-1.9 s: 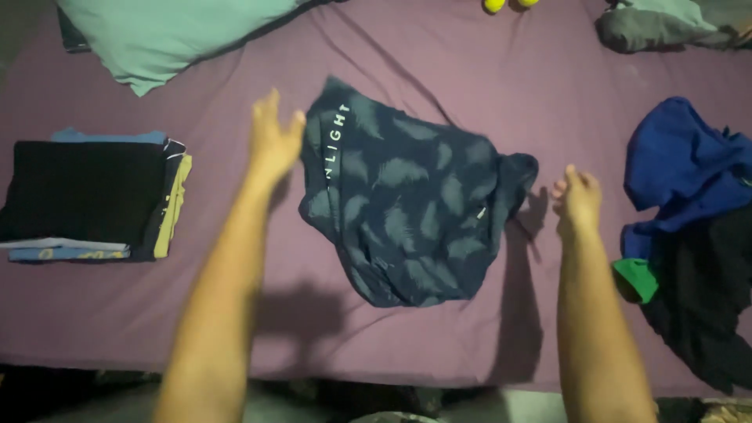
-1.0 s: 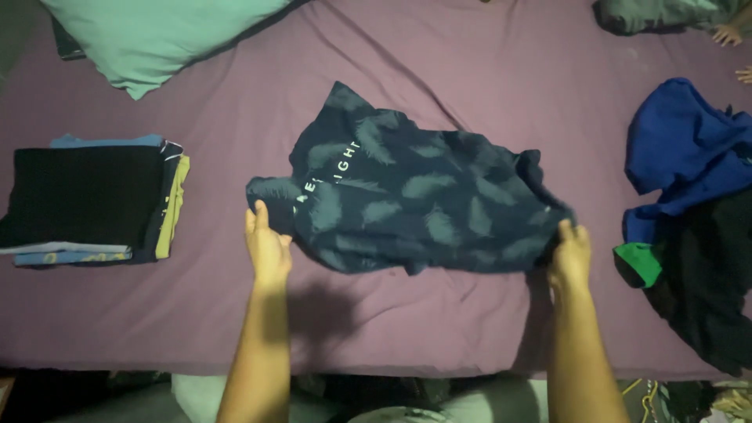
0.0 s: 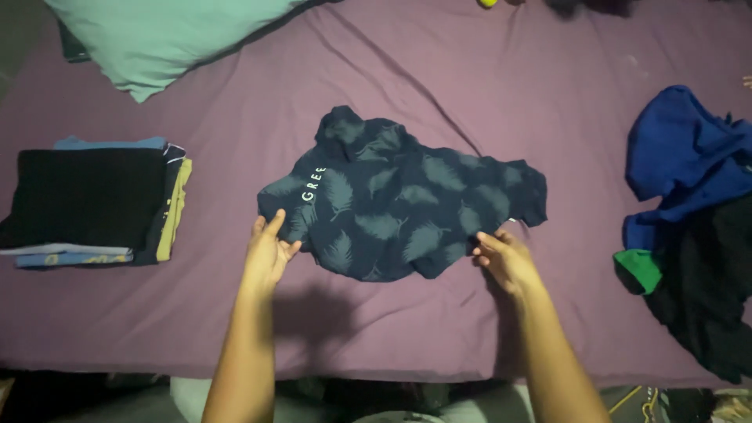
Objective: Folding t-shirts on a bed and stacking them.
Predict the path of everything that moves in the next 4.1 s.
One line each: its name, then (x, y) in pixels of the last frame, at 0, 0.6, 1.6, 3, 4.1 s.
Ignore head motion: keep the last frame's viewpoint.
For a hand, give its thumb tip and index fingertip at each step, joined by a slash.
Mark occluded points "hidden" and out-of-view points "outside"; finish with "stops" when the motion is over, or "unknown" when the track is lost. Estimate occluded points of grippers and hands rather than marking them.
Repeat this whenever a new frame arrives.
navy feather-print t-shirt: (402, 206) (410, 205) (408, 229) (405, 271) (404, 261)
left hand: (280, 212)/(266, 212) (280, 213)/(268, 210) (296, 276)/(296, 278) (246, 248)/(258, 250) (243, 168)/(252, 167)
right hand: (482, 237)/(481, 225) (499, 249)/(495, 246) (506, 274)/(518, 279) (545, 263)/(549, 269) (540, 210)/(540, 215)

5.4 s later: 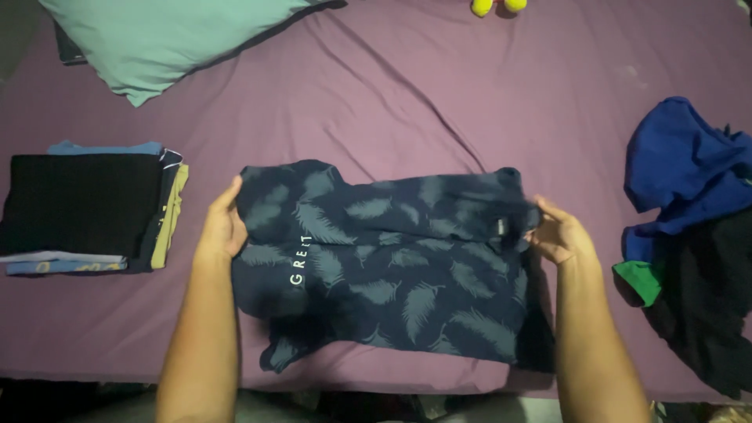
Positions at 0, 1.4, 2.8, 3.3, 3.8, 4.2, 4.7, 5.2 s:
navy feather-print t-shirt: (394, 258) (420, 263) (407, 236) (406, 234) (410, 238) (410, 239) (407, 243) (396, 252)
left hand: (238, 182)/(252, 179) (166, 112)/(153, 117) (260, 293)/(246, 309) (248, 217)/(248, 220) (255, 234)/(243, 228) (260, 229)/(234, 217) (242, 220)/(233, 227) (261, 166)/(237, 167)

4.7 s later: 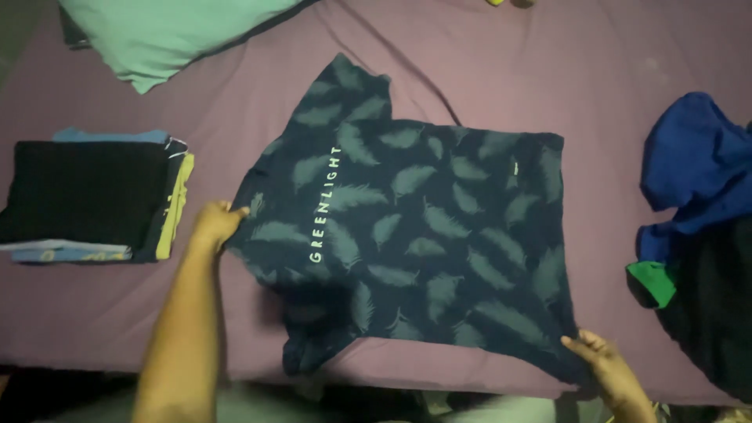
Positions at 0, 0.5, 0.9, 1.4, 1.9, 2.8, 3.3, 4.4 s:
navy feather-print t-shirt: (409, 229) (399, 238) (400, 240) (400, 242) (403, 241) (410, 229) (412, 225) (408, 212)
left hand: (247, 208)/(238, 214) (265, 153)/(241, 155) (268, 152)/(250, 169) (269, 154)/(250, 169) (284, 125)/(267, 148) (301, 106)/(296, 113) (294, 105)/(287, 105) (398, 278)/(386, 240)
right hand: (571, 338)/(569, 338) (570, 177)/(565, 177) (546, 160)/(542, 151) (557, 145)/(556, 145) (553, 161)/(552, 163) (561, 137)/(560, 148) (565, 133)/(568, 138) (448, 285)/(464, 252)

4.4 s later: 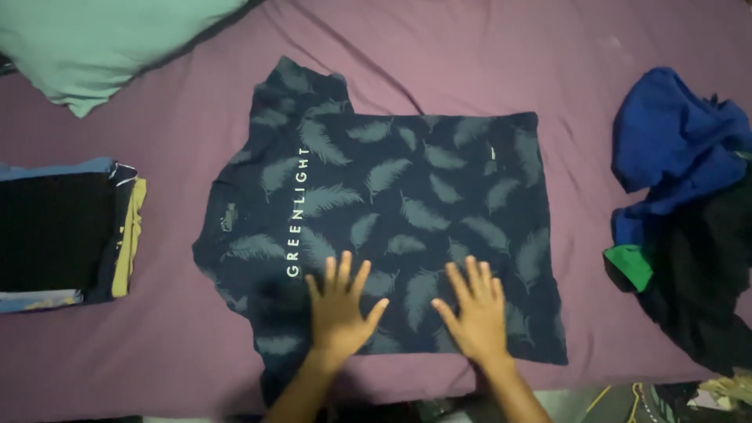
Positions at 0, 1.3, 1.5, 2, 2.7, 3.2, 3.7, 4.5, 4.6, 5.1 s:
left hand: (384, 301)/(368, 261) (226, 296)/(218, 291) (274, 362)/(262, 346) (287, 379)/(273, 357) (284, 363)/(277, 356) (286, 359)/(282, 354) (305, 351)/(289, 333) (290, 384)/(267, 353) (283, 392)/(265, 362) (262, 386)/(258, 374)
right hand: (437, 302)/(451, 266) (538, 251)/(553, 250) (462, 299)/(469, 292) (305, 387)/(310, 359) (316, 383)/(319, 373) (316, 381)/(312, 369) (320, 375)/(319, 367) (327, 387)/(328, 378) (329, 385)/(329, 372) (326, 393)/(325, 383)

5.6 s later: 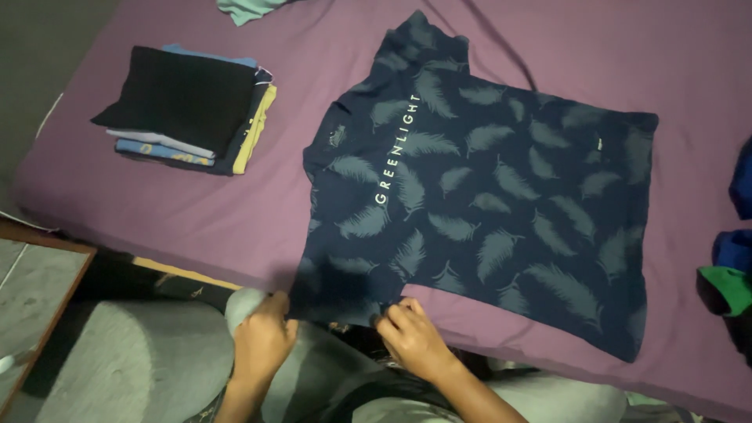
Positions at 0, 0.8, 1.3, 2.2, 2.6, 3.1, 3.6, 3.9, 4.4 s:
navy feather-print t-shirt: (476, 189) (487, 185) (487, 196) (468, 203) (470, 200) (480, 176) (485, 148) stops
left hand: (290, 317)/(284, 307) (297, 179)/(304, 192) (320, 166)/(310, 170) (342, 98)/(331, 102) (378, 61)/(361, 70) (380, 20)/(375, 20) (382, 51)/(362, 27) (329, 177)/(306, 185) (322, 197)/(308, 201)
right hand: (382, 335)/(379, 324) (614, 261)/(630, 270) (645, 271)/(652, 288) (670, 158)/(664, 175) (643, 119)/(647, 139) (674, 93)/(677, 106) (669, 137)/(688, 138) (651, 269)/(666, 288) (648, 269)/(651, 292)

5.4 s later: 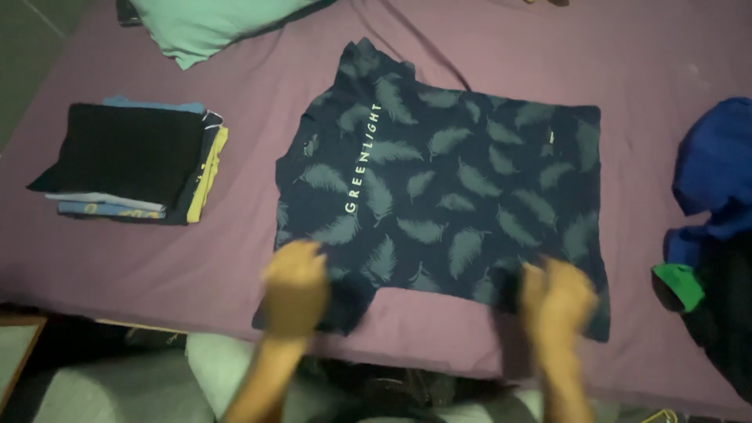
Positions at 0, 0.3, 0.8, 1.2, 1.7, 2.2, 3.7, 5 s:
left hand: (320, 259)/(312, 248) (392, 235)/(379, 205) (393, 236)/(376, 205) (392, 219)/(373, 187) (377, 224)/(360, 197) (371, 223)/(353, 195) stops
right hand: (529, 269)/(545, 264) (420, 240)/(432, 213) (561, 258)/(591, 243) (512, 210)/(526, 183) (515, 194)/(528, 172) (623, 144)/(621, 139) (628, 126)/(622, 130) (566, 176)/(587, 151)

